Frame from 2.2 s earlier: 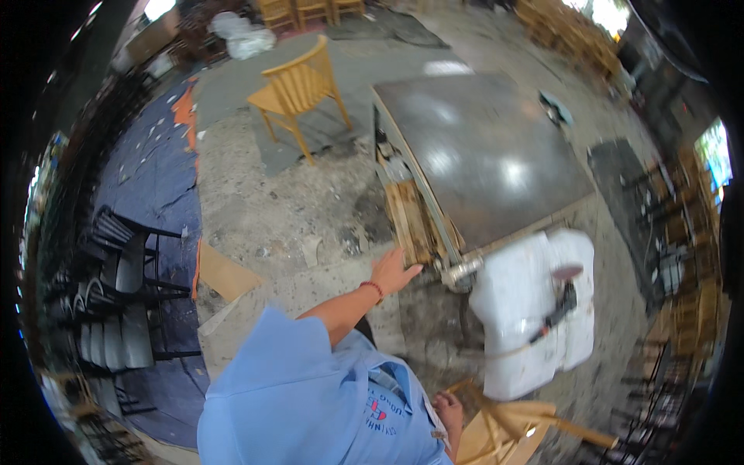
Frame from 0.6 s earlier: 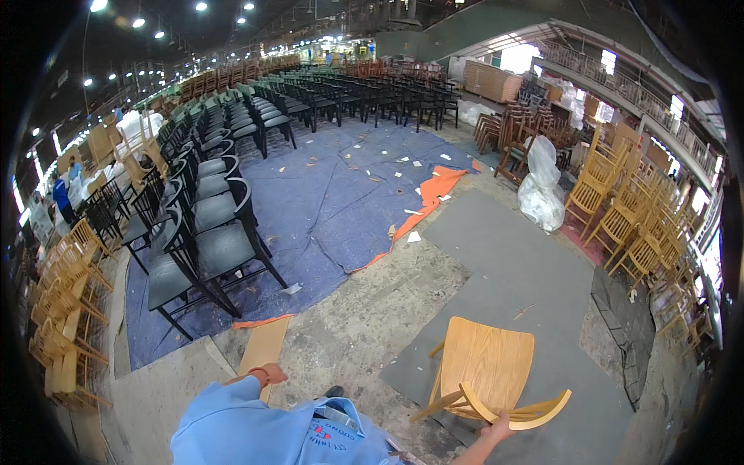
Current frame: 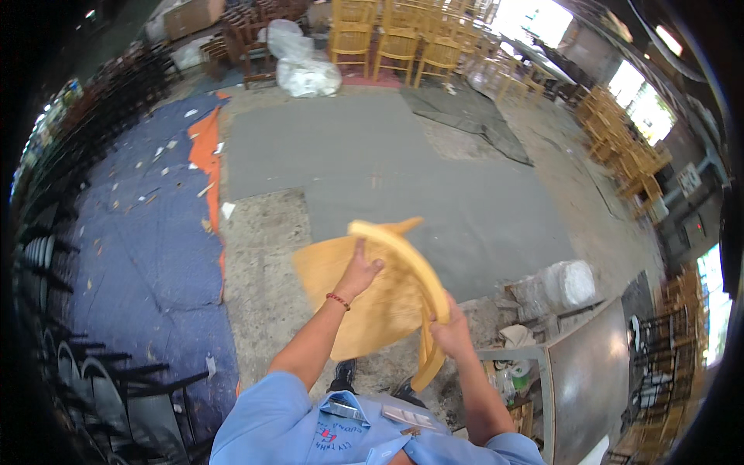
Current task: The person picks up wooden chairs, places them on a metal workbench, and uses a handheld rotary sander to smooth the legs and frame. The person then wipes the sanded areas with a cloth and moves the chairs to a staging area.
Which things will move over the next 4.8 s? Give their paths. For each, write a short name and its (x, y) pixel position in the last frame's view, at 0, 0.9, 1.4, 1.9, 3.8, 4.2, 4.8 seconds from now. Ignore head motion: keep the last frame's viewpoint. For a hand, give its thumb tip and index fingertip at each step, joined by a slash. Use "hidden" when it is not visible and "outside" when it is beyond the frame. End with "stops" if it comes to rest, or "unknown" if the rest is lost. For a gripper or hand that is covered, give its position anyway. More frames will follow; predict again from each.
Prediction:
light wooden spindle-back chair: (370, 296) (570, 427) (642, 421) hidden (663, 380) (658, 408) (658, 408)
right hand: (433, 323)/(436, 294) (470, 410)/(461, 403) outside outside outside outside outside

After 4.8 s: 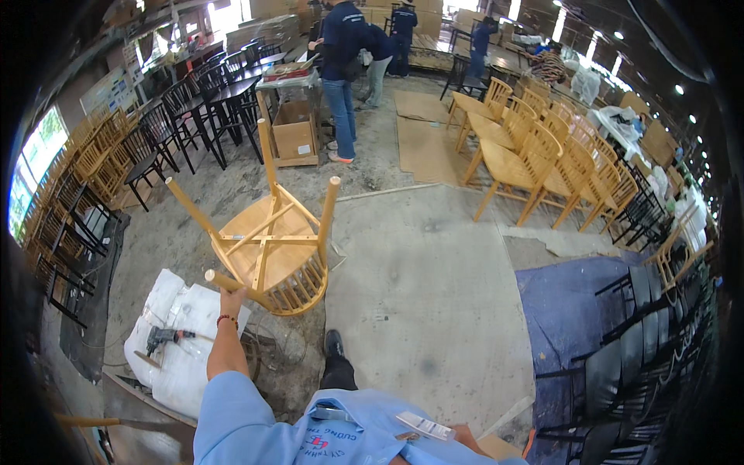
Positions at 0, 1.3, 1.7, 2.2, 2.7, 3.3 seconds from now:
light wooden spindle-back chair: (270, 246) (288, 212) (357, 194) (423, 202) (428, 180) (435, 169)
left hand: (248, 284)/(231, 267) (341, 128)/(335, 138) (389, 98)/(388, 107) (453, 115)/(449, 124) (460, 113)/(455, 121) (451, 112)/(445, 115)
right hand: (438, 427)/(436, 430) (468, 283)/(474, 283) (480, 193)/(485, 179) (492, 207)/(499, 198) (476, 179)/(484, 179) (480, 144)/(482, 143)

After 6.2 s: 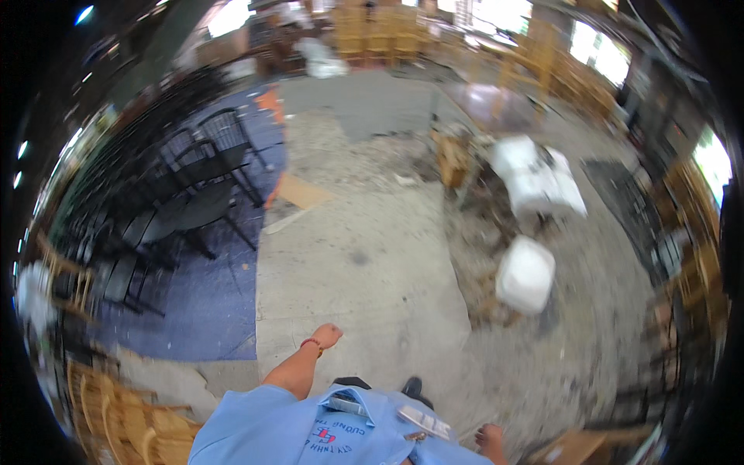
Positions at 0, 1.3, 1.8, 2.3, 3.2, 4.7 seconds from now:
light wooden spindle-back chair: (523, 64) (468, 31) (491, 42) (507, 54) (486, 47) (520, 56)
left hand: (345, 329)/(340, 328) (371, 152)/(368, 158) (385, 120)/(381, 124) (471, 43)/(474, 48) (479, 41)/(482, 43) (487, 42)/(491, 45)
right hand: (483, 424)/(482, 424) (518, 51)/(526, 55) (519, 60)/(520, 64) (519, 59)/(521, 62) (472, 145)/(472, 154) (541, 118)/(543, 120)

